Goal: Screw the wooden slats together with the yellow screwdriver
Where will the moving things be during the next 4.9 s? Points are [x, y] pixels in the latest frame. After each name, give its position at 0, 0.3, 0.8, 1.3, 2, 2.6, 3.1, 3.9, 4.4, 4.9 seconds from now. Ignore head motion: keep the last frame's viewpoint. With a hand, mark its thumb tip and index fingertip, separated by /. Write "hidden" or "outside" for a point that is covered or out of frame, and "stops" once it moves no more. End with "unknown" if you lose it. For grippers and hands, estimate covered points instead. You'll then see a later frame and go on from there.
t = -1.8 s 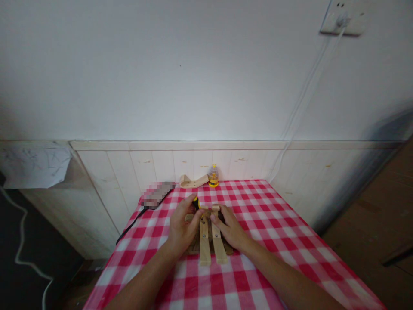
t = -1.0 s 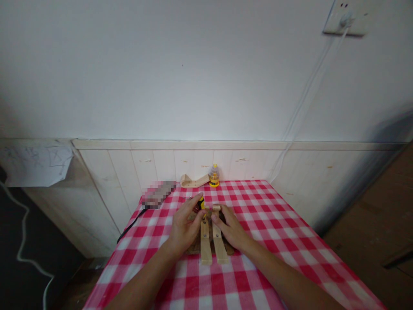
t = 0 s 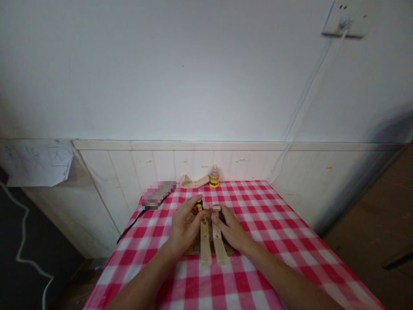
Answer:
yellow and black screwdriver: [200, 208] [201, 207] [201, 214] [202, 216] [201, 214] [197, 208] stops
left hand: [202, 209]/[201, 197] [201, 209]/[201, 196] [202, 216]/[202, 201] [206, 216]/[207, 204] [201, 218]/[203, 201] [199, 209]/[195, 194] [201, 208]/[196, 193] [200, 209]/[199, 196] stops
right hand: [212, 213]/[210, 211] [212, 214]/[212, 212] [212, 213]/[211, 212] [212, 212]/[211, 213] [213, 213]/[212, 211] [212, 214]/[211, 213] [212, 214]/[211, 211] [212, 211]/[211, 214] [211, 215]/[211, 211] [208, 223]/[211, 212]

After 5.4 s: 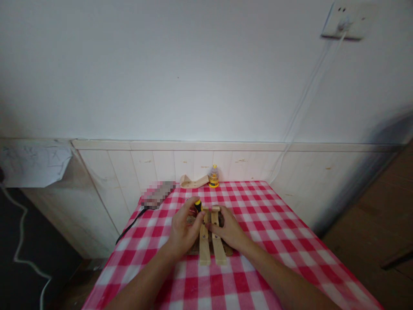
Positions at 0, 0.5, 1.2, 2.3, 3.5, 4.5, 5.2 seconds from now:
left hand: [200, 210]/[198, 199] [198, 209]/[195, 198] [198, 209]/[195, 197] [199, 210]/[199, 197] [202, 216]/[201, 203] [202, 217]/[203, 206] [202, 218]/[197, 212]
right hand: [207, 223]/[210, 211] [208, 223]/[210, 212] [207, 223]/[211, 214] [212, 211]/[212, 216] [212, 211]/[213, 216] [207, 216]/[211, 214] [206, 221]/[211, 213]

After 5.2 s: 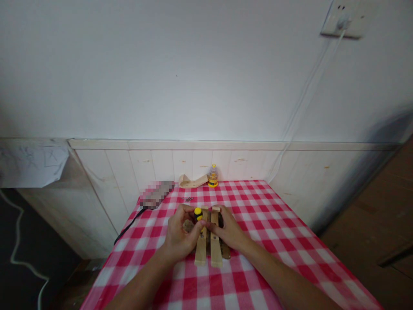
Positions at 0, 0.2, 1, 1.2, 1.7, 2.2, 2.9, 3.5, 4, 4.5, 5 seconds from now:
yellow and black screwdriver: [199, 216] [199, 216] [197, 208] [197, 207] [200, 208] [198, 207] [200, 208] [199, 208] [201, 207] [201, 208] [199, 213]
left hand: [201, 218]/[196, 212] [201, 218]/[199, 210] [197, 209]/[194, 200] [199, 209]/[194, 199] [202, 209]/[196, 203] [200, 208]/[199, 200] [201, 211]/[199, 198] [201, 211]/[199, 198] [200, 211]/[200, 196] [200, 212]/[200, 197] [200, 215]/[199, 200]
right hand: [205, 221]/[210, 213] [205, 221]/[210, 212] [208, 217]/[210, 213] [208, 216]/[210, 213] [209, 215]/[210, 213] [210, 215]/[211, 212] [213, 208]/[210, 212] [207, 221]/[210, 211] stops

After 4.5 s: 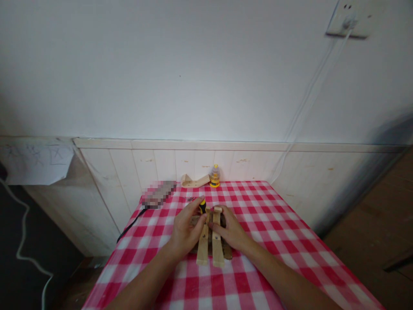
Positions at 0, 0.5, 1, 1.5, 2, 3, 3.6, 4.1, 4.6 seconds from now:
yellow and black screwdriver: [203, 208] [201, 213] [197, 213] [198, 214] [201, 219] [198, 213] [201, 214] stops
left hand: [202, 212]/[202, 197] [202, 216]/[201, 200] [201, 213]/[196, 203] [203, 215]/[198, 205] [207, 217]/[203, 211] [203, 213]/[196, 202] [203, 215]/[201, 205] [202, 216]/[204, 202] [202, 215]/[204, 199]

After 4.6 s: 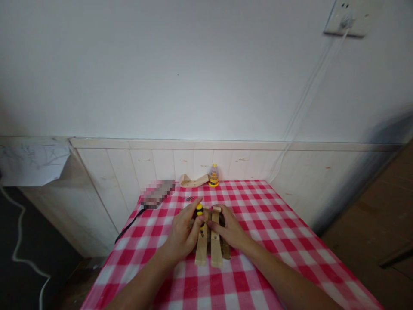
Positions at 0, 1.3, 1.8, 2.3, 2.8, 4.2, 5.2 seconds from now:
right hand: [208, 221]/[211, 211] [211, 213]/[211, 212] stops

